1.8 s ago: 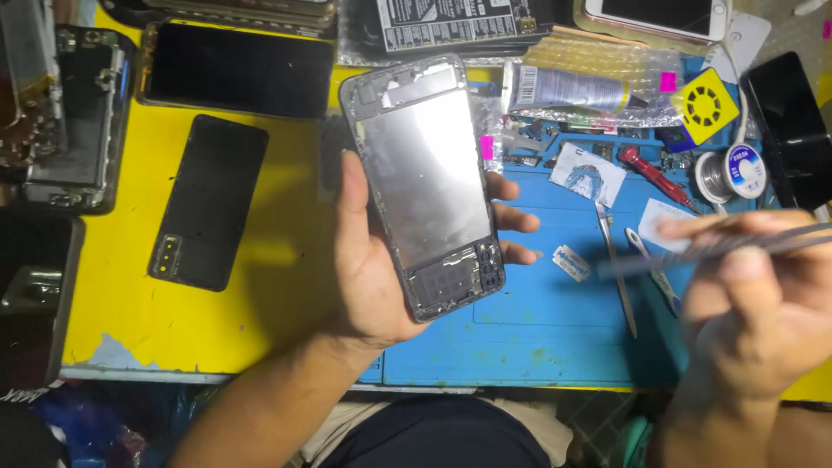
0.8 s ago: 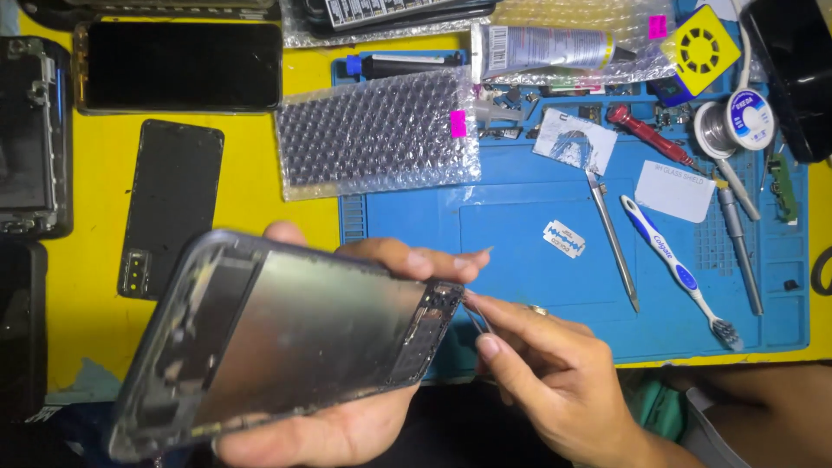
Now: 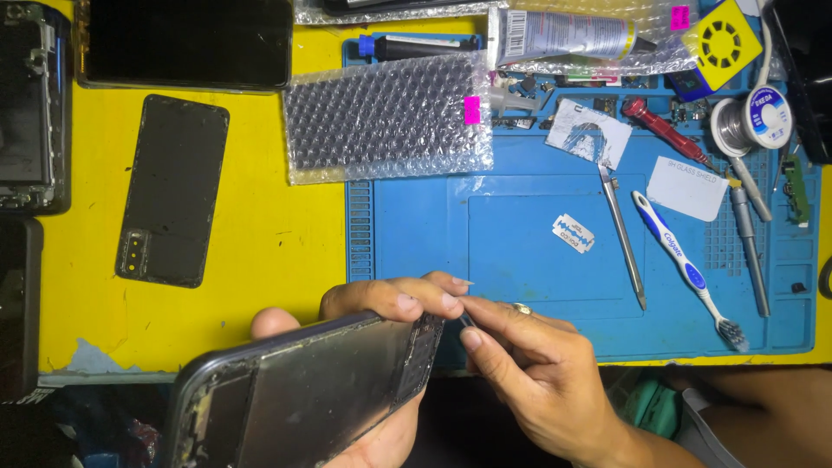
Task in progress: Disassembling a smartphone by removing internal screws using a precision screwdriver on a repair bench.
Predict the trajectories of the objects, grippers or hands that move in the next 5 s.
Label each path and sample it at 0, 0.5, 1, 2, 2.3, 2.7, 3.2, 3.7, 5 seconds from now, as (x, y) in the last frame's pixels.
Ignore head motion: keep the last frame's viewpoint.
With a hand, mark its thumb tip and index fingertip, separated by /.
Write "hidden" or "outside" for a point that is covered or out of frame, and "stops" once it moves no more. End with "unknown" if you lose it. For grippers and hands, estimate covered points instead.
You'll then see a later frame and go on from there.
smartphone with exposed back: (331, 395) (318, 382) (366, 263) (393, 275) (375, 272) (332, 297) (323, 301) (326, 296) (324, 294)
thin metal tweezers: (481, 333) (484, 333) (484, 351) (474, 369) (477, 359) (479, 343) stops
left hand: (276, 363)/(359, 315) (266, 381)/(260, 289) (281, 250)/(437, 252) (327, 245)/(450, 279) (307, 257)/(426, 257) (252, 354)/(343, 235) (241, 366)/(331, 238) (243, 362)/(339, 236) (245, 359)/(361, 242)
right hand: (469, 340)/(453, 299) (465, 333)/(455, 298) (488, 353)/(471, 326) (479, 371)/(468, 361) (474, 368)/(470, 348) (474, 348)/(471, 331) (481, 342)/(470, 334) (458, 360)/(472, 324) (467, 351)/(476, 338)

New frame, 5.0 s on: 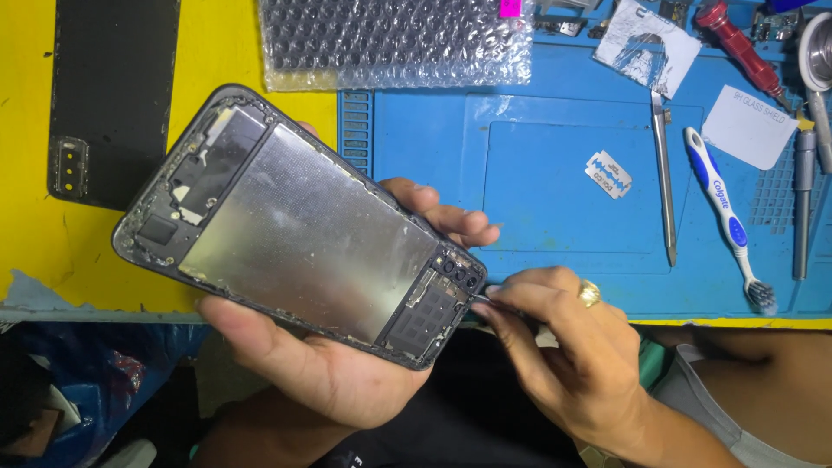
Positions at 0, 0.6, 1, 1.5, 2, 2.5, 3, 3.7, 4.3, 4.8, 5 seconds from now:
smartphone with exposed back: (315, 238) (313, 233) (315, 232) (319, 235) (320, 234) (321, 233) (320, 229) (319, 222) (321, 223) (328, 218) (329, 216)
thin metal tweezers: (502, 307) (498, 302) (497, 302) (495, 306) (495, 306) (494, 315) (502, 322) (485, 312) (487, 314) (485, 309) (495, 315)
left hand: (211, 317)/(365, 172) (209, 315)/(347, 160) (212, 311)/(352, 163) (213, 312)/(371, 175) (215, 310)/(363, 167) (216, 311)/(356, 166) (212, 307)/(354, 158) (211, 297)/(384, 169) (220, 305)/(380, 164) (225, 275)/(383, 157) (227, 276)/(394, 160)
right hand: (483, 311)/(496, 297) (499, 302)/(487, 294) (501, 305)/(485, 290) (498, 308)/(481, 290) (496, 308)/(476, 295) (476, 321)/(475, 297) (464, 334)/(490, 305) (487, 315)/(471, 299) (469, 320)/(476, 306) (478, 314)/(471, 295) (460, 327)/(472, 290)

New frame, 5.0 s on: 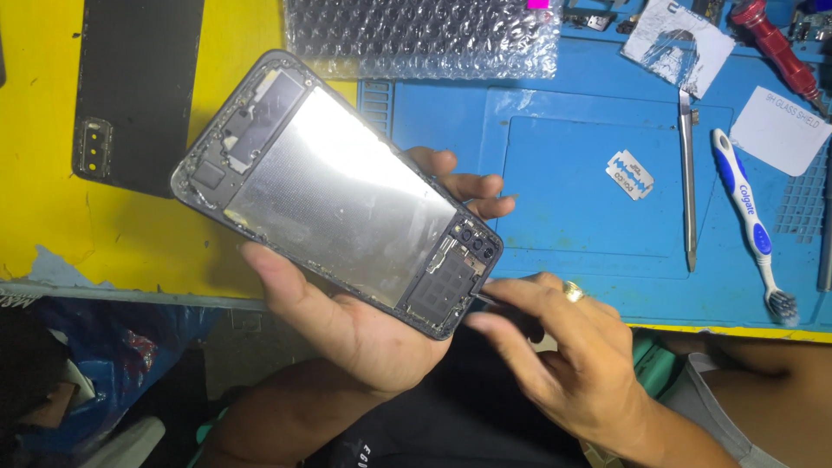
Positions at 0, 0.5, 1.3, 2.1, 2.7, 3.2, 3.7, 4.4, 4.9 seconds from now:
thin metal tweezers: (508, 312) (510, 305) (502, 305) (503, 315) (495, 310) (479, 311) (485, 339) (468, 339) (471, 339)
left hand: (246, 260)/(416, 151) (256, 238)/(415, 135) (268, 227)/(424, 144) (259, 246)/(425, 153) (249, 258)/(419, 155) (250, 274)/(422, 162) (240, 281)/(412, 162) (248, 294)/(409, 164) (249, 293)/(410, 160)
right hand: (473, 322)/(486, 286) (475, 315)/(493, 291) (468, 320)/(486, 288) (484, 314)/(486, 299) (483, 312)/(493, 297) (503, 310)/(482, 302) (482, 343)/(486, 324) (484, 337)/(464, 325) (478, 332)/(463, 324)

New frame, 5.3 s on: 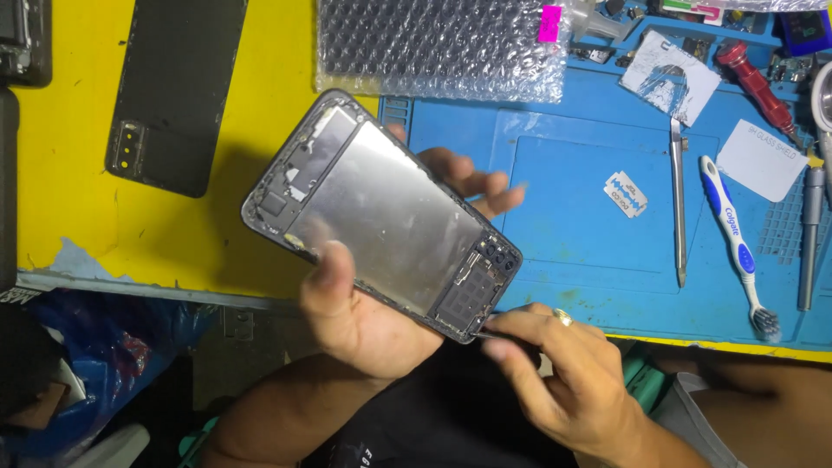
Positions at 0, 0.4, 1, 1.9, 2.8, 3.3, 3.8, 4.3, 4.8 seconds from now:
smartphone with exposed back: (387, 224) (369, 244) (358, 242) (350, 266) (349, 261) (355, 258) (472, 373) (456, 370) (456, 375)
thin metal tweezers: (504, 341) (499, 334) (489, 330) (484, 334) (489, 325) (492, 324) (615, 300) (593, 286) (555, 316)
left hand: (338, 257)/(399, 145) (384, 277)/(349, 143) (371, 277)/(337, 146) (367, 301)/(323, 170) (366, 296)/(330, 164) (370, 293)/(333, 162) (489, 420)/(412, 279) (436, 288)/(530, 381) (438, 295)/(520, 361)
right hand: (484, 353)/(492, 327) (504, 335)/(488, 321) (498, 333)/(477, 321) (493, 338)/(471, 332) (496, 334)/(485, 329) (510, 325)/(488, 318) (580, 319)/(555, 317) (579, 297)/(573, 237) (577, 327)/(560, 305)

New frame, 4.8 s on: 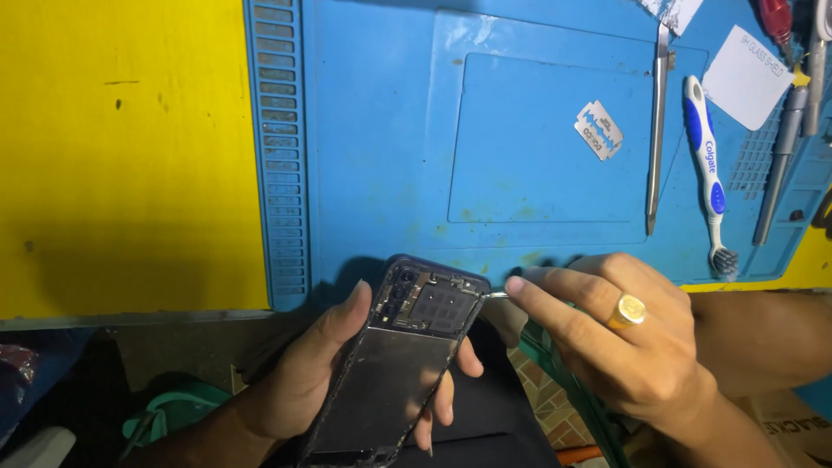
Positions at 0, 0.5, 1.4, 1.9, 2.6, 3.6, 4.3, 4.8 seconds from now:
thin metal tweezers: (511, 295) (507, 294) (508, 287) (504, 285) (502, 282) (490, 293) stops
left hand: (364, 281)/(471, 347) (363, 276)/(473, 366) (350, 269)/(484, 350) (346, 269)/(479, 351) (343, 274)/(473, 357) (352, 288)/(471, 350) (351, 292)/(469, 342) (350, 283)/(470, 350)
right hand: (539, 308)/(517, 280) (531, 295)/(507, 269) (511, 290)/(504, 269) (509, 294)/(504, 274) (517, 277)/(510, 264) (519, 290)/(497, 274) (524, 290)/(498, 273) (494, 298)/(496, 272)

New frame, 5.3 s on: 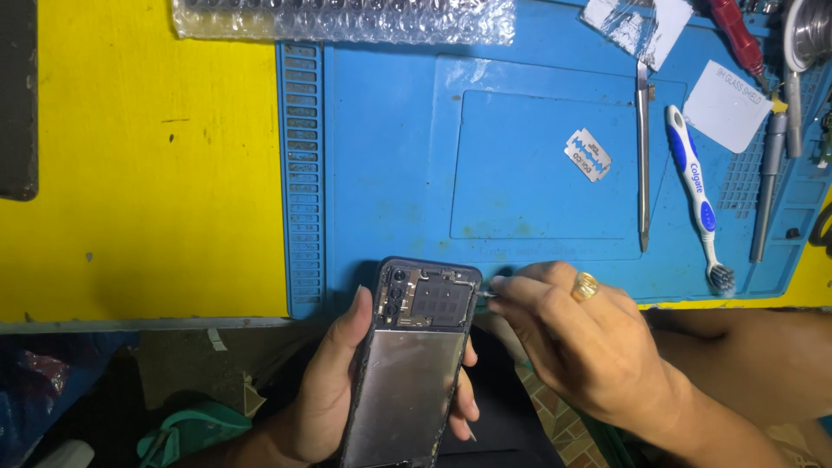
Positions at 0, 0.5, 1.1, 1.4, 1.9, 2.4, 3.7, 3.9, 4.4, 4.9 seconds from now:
thin metal tweezers: (495, 296) (483, 292) (489, 296) (513, 308) (510, 289) (487, 291) (491, 291) (498, 300) (509, 304) (510, 304)
left hand: (355, 289)/(473, 363) (360, 292)/(473, 352) (360, 292)/(472, 362) (355, 291)/(474, 365) (357, 297)/(472, 354) (361, 299)/(471, 332) (353, 283)/(477, 361) stops
right hand: (499, 305)/(501, 283) (518, 296)/(493, 281) (508, 290)/(491, 288) (489, 322)/(493, 294) (527, 291)/(510, 271) (537, 295)/(496, 281) (496, 308)/(494, 288) (490, 313)/(494, 294) (489, 315)/(498, 299) (482, 325)/(498, 300)

